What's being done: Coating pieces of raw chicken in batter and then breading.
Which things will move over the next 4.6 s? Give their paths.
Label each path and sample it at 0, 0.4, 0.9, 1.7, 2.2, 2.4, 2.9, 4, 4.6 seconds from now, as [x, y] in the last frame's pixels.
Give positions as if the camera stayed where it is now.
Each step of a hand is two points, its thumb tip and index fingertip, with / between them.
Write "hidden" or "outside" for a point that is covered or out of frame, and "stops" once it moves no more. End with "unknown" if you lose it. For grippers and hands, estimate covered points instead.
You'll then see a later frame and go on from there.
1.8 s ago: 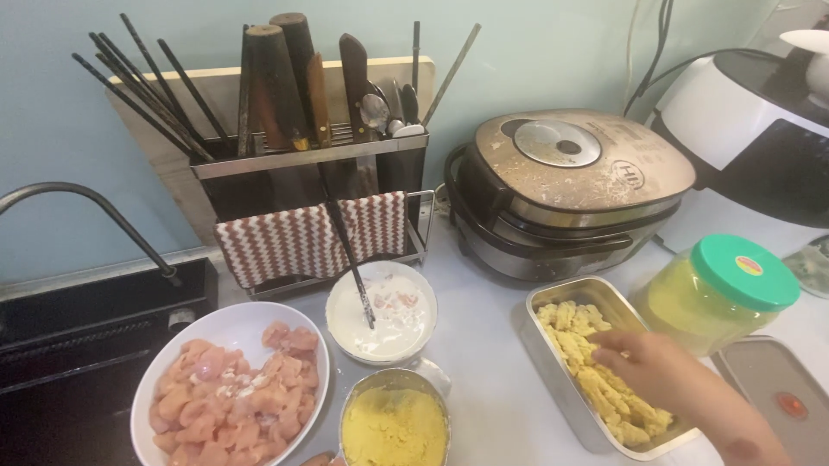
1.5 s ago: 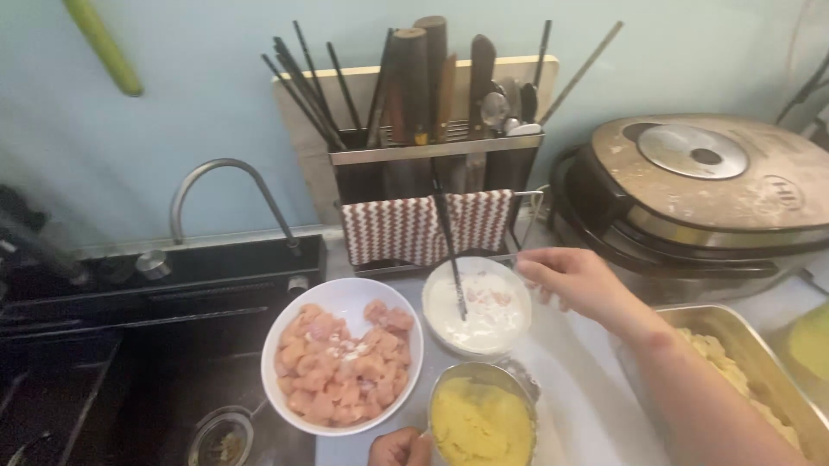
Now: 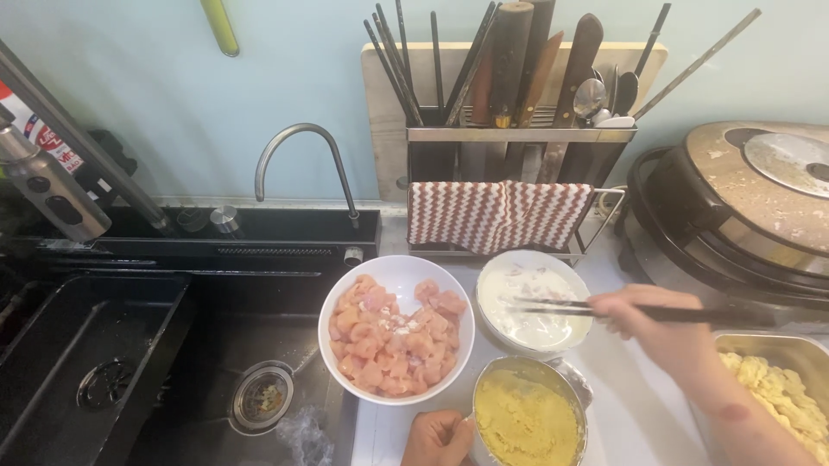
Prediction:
pair of black chopsticks: [637, 312] [631, 304] [605, 315] [646, 323] [728, 314] [738, 309] [747, 314] [702, 389] [574, 257]
battered chicken piece: hidden hidden hidden [512, 304] [572, 274] [570, 268] [580, 275] [541, 374] [513, 398]
right hand: [604, 305]/[597, 304] [667, 276]/[628, 296] [583, 296]/[569, 311] [660, 289]/[624, 313] [767, 285]/[716, 303] [784, 282]/[724, 298] [788, 279]/[730, 302] [723, 354]/[690, 383] [557, 217]/[556, 270]

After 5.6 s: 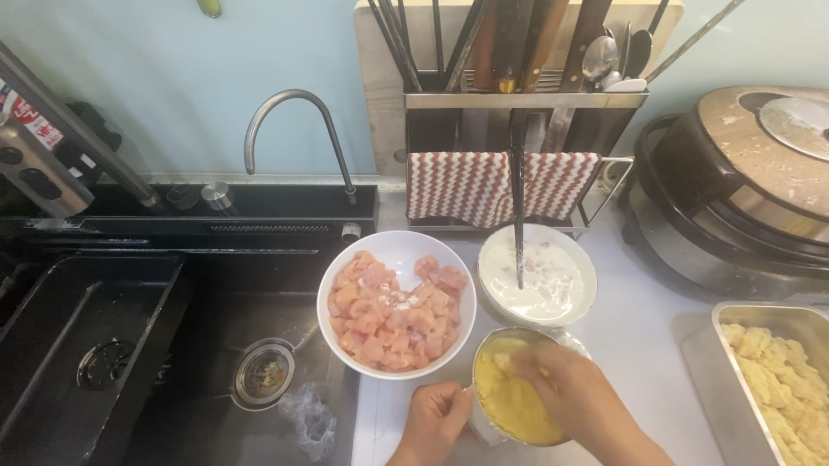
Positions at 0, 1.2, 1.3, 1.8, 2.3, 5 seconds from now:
battered chicken piece: [516, 366] [502, 367] [501, 365] [498, 366] [500, 366] [805, 353]
right hand: [515, 377]/[514, 362] [505, 384]/[493, 352] [500, 385]/[494, 356] [503, 382]/[496, 357] [506, 384]/[496, 350] [828, 371]/[818, 331]

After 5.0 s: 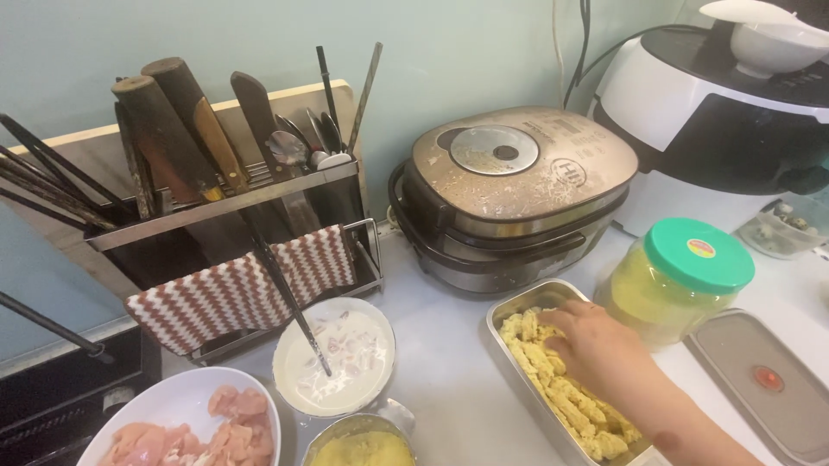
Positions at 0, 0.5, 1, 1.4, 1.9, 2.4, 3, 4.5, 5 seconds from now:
pair of black chopsticks: [285, 291] [285, 291] [375, 295] [363, 344] [425, 295] [414, 319] [439, 313] [463, 307] [488, 301]
battered chicken piece: hidden hidden hidden hidden hidden [312, 351] [324, 334] [340, 329] [362, 310]
right hand: [551, 347]/[537, 316] [293, 307]/[305, 300] [312, 308]/[332, 328] [308, 390]/[305, 372] [392, 281]/[388, 302] [404, 294]/[387, 320] [454, 280]/[429, 312] [481, 274]/[455, 304] [506, 268]/[478, 296]

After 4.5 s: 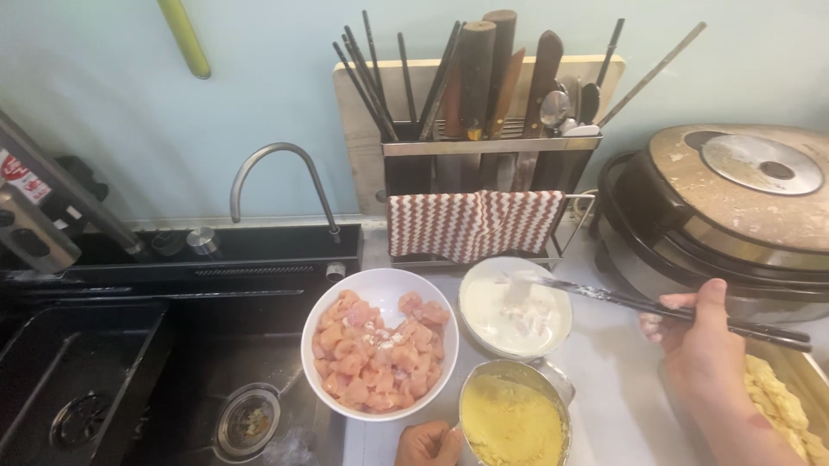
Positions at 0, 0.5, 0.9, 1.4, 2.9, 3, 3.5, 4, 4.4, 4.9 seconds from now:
pair of black chopsticks: [674, 312] [712, 316] [722, 316] [731, 318] [635, 320] [579, 281] [501, 239] stops
battered chicken piece: [522, 287] [551, 277] [554, 275] [563, 286] [494, 399] [494, 399] [494, 399] [496, 404] [500, 406] [492, 402]
right hand: [720, 285]/[670, 305] [763, 288]/[702, 306] [781, 293]/[713, 308] [778, 288]/[717, 313] [639, 287]/[610, 316] [587, 234]/[566, 278] [512, 304]/[519, 316] [500, 427]/[492, 406] [498, 424]/[487, 383] [491, 421]/[480, 390]

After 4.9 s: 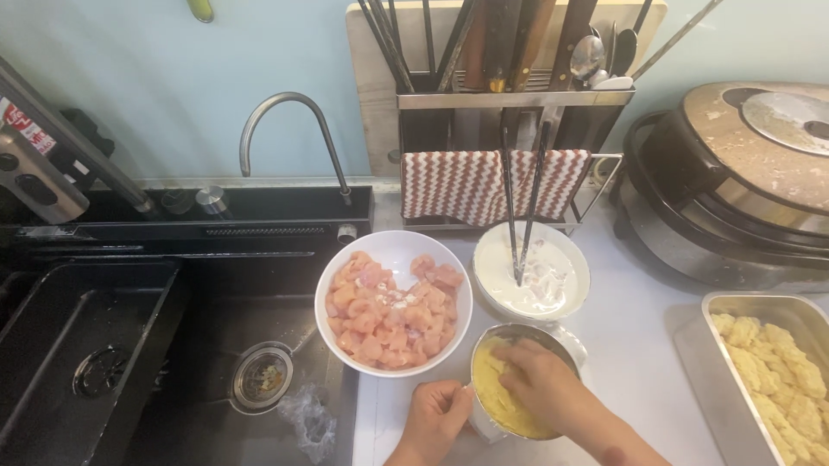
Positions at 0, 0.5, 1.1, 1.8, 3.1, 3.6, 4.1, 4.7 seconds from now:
pair of black chopsticks: [523, 199] [523, 199] [523, 199] [523, 199] [523, 199] [524, 202] [637, 218] [638, 252]
battered chicken piece: [506, 362] [500, 360] [497, 359] [502, 359] [810, 358] hidden hidden hidden
right hand: [506, 379]/[496, 350] [503, 378]/[489, 346] [505, 372]/[494, 345] [509, 374]/[496, 349] [813, 360]/[804, 338] [545, 209]/[547, 211] [601, 197]/[599, 224] [630, 228]/[609, 245]

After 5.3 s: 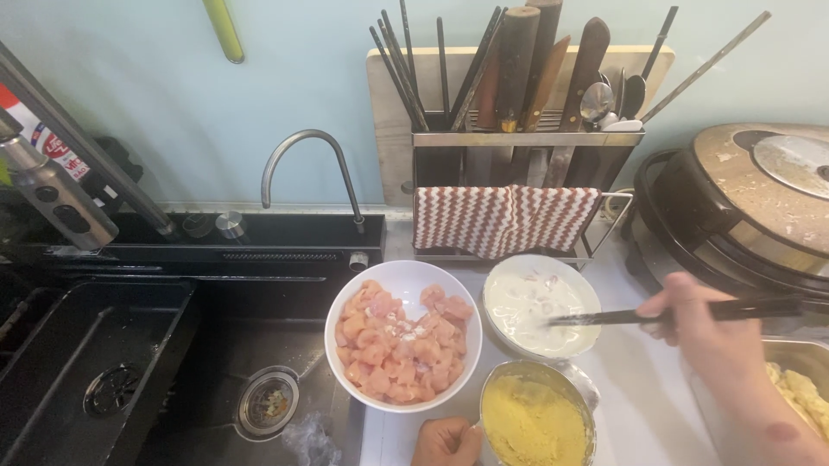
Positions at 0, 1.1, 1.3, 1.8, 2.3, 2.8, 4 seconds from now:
pair of black chopsticks: [674, 313] [654, 325] [649, 321] [760, 322] [766, 315] [767, 313] [545, 241]
battered chicken piece: hidden hidden [520, 306] [591, 286] [591, 275] [595, 271] [521, 404]
right hand: [663, 285]/[643, 308] [657, 307]/[641, 316] [660, 293]/[629, 313] [818, 287]/[753, 316] outside/[767, 317] outside/[794, 328] [526, 237]/[536, 261]

